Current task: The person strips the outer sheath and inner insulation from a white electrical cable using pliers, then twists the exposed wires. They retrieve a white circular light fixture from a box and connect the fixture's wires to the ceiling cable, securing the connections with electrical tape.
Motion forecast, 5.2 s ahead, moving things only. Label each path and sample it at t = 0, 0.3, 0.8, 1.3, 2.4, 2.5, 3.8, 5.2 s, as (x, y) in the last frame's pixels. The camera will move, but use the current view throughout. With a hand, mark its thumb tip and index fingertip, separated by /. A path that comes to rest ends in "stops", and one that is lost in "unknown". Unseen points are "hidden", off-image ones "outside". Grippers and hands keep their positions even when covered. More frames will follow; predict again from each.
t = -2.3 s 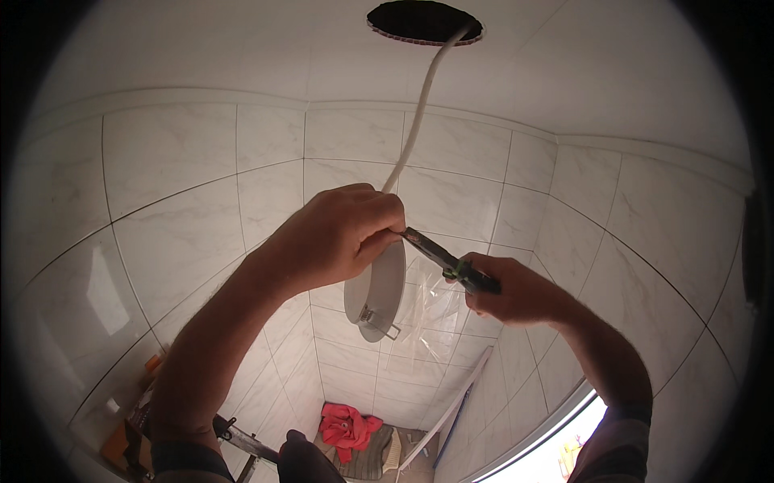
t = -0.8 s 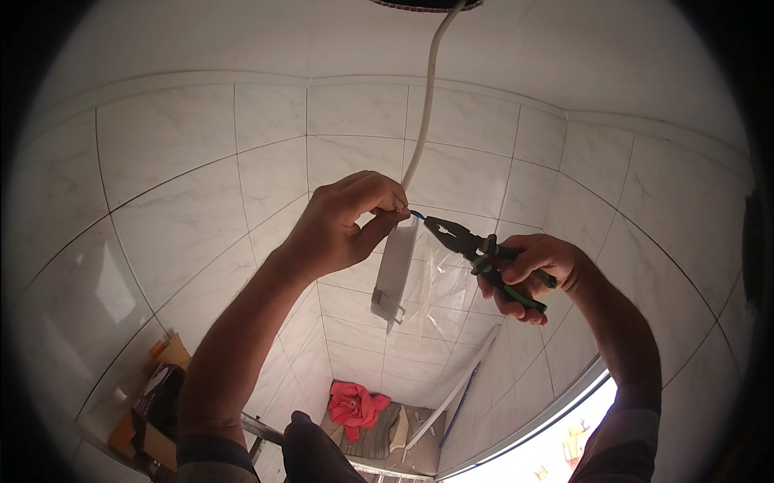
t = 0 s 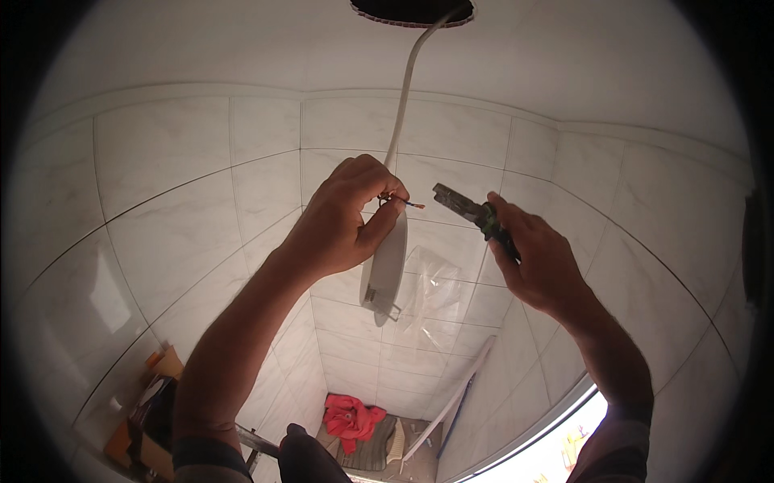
green-handled pliers: (483, 217) (473, 216) (471, 239) (479, 253) hidden hidden (265, 460) (190, 443)
white round light fixture: (385, 266) (402, 274) (381, 269) (396, 269) (427, 269) stops
white electrical cable: (404, 97) (402, 97) (403, 96) (407, 96) hidden hidden hidden (427, 162)
left hand: (391, 203)/(398, 201) (398, 203)/(404, 200) (399, 209)/(403, 204) (403, 204)/(401, 196) (295, 444)/(290, 435) (287, 447)/(283, 437) outside outside
right hand: (495, 247)/(490, 201) (498, 240)/(490, 185) (492, 272)/(476, 260) (487, 279)/(469, 266) outside/(319, 477) outside/(319, 476) (296, 473)/(274, 450) outside

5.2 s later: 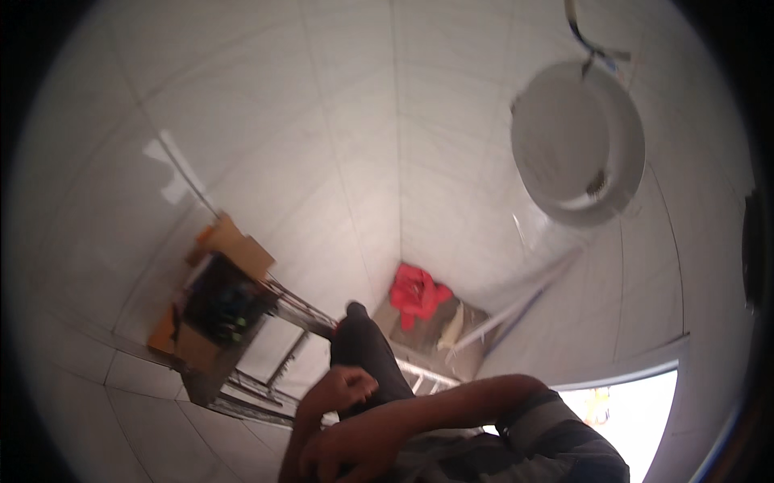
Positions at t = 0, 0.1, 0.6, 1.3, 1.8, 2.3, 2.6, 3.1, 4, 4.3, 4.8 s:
white round light fixture: (577, 142) (577, 142) (577, 142) (577, 142) (577, 142) (577, 142) (577, 142) (577, 142) (566, 134) (574, 126) (597, 149)
white electrical cable: (572, 17) hidden hidden hidden hidden hidden hidden hidden outside outside outside
black electrical tape roll: hidden hidden hidden hidden (432, 368) (435, 367) (433, 369) (434, 368) (626, 200) (642, 168) (656, 140)
left hand: (373, 381)/(372, 386) (374, 370)/(372, 375) (393, 330)/(393, 332) (402, 317)/(402, 318) (428, 376)/(427, 358) (421, 368)/(421, 362) (423, 370)/(420, 365) (423, 359)/(419, 357) (574, 60)/(571, 47) (596, 50)/(593, 44) (599, 45)/(594, 34)
right hand: outside outside/(341, 476) (365, 461)/(362, 453) (381, 438)/(372, 425) (426, 387)/(430, 371) (430, 381)/(440, 374) (428, 380)/(438, 371) (436, 377)/(441, 369) (627, 219)/(618, 207) (644, 193)/(631, 171) (646, 163)/(649, 136)

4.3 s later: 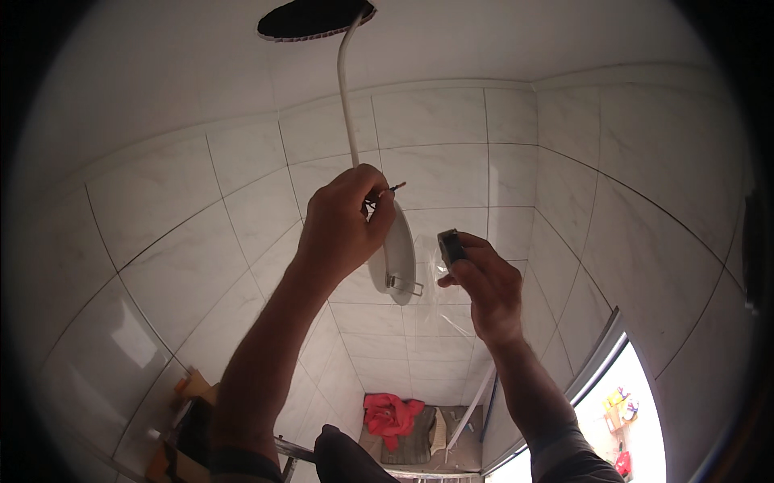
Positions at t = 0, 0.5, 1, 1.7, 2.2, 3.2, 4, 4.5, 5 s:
white round light fixture: (392, 251) (410, 257) (386, 261) (377, 256) (390, 257) (380, 250) (388, 255) stops
black electrical tape roll: (451, 248) (445, 227) (395, 182) (399, 194) (386, 163) (397, 191) (392, 165) (398, 181) (413, 183)
left hand: (386, 193)/(382, 191) (383, 192)/(380, 185) (380, 192)/(374, 172) (377, 191)/(377, 186) (377, 195)/(367, 187) (374, 190)/(373, 182) stops
right hand: (456, 264)/(447, 254) (440, 248)/(440, 227) (403, 197)/(396, 184) (407, 213)/(400, 204) (405, 168)/(387, 167) (407, 199)/(399, 190) (405, 192)/(401, 186) (408, 191)/(401, 193) (415, 217)/(418, 202)

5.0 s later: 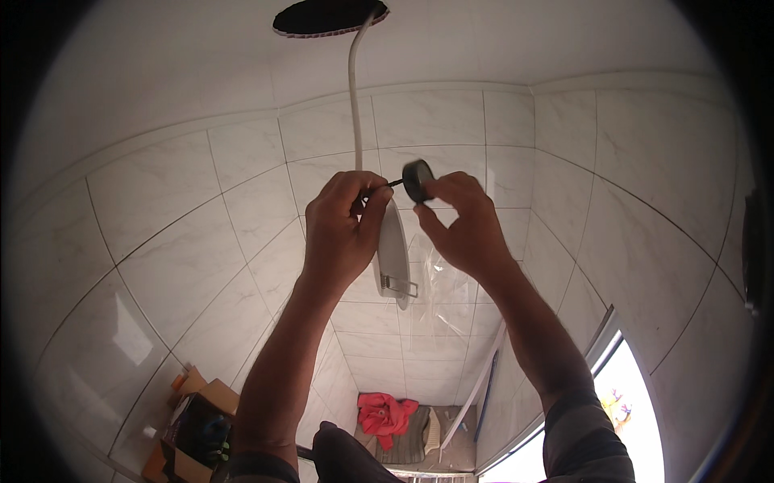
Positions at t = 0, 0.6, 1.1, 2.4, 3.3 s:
white round light fixture: (392, 252) (393, 259) (382, 261) (377, 250) (373, 267)
black electrical tape roll: (418, 181) (393, 176) (385, 165) (402, 204) (389, 180)
left hand: (384, 190)/(382, 184) (382, 192)/(379, 184) (379, 195)/(375, 188) (376, 183)/(359, 191) (376, 177)/(358, 194)
right hand: (419, 214)/(423, 200) (407, 201)/(396, 193) (403, 179)/(386, 168) (397, 217)/(398, 216) (392, 202)/(388, 192)

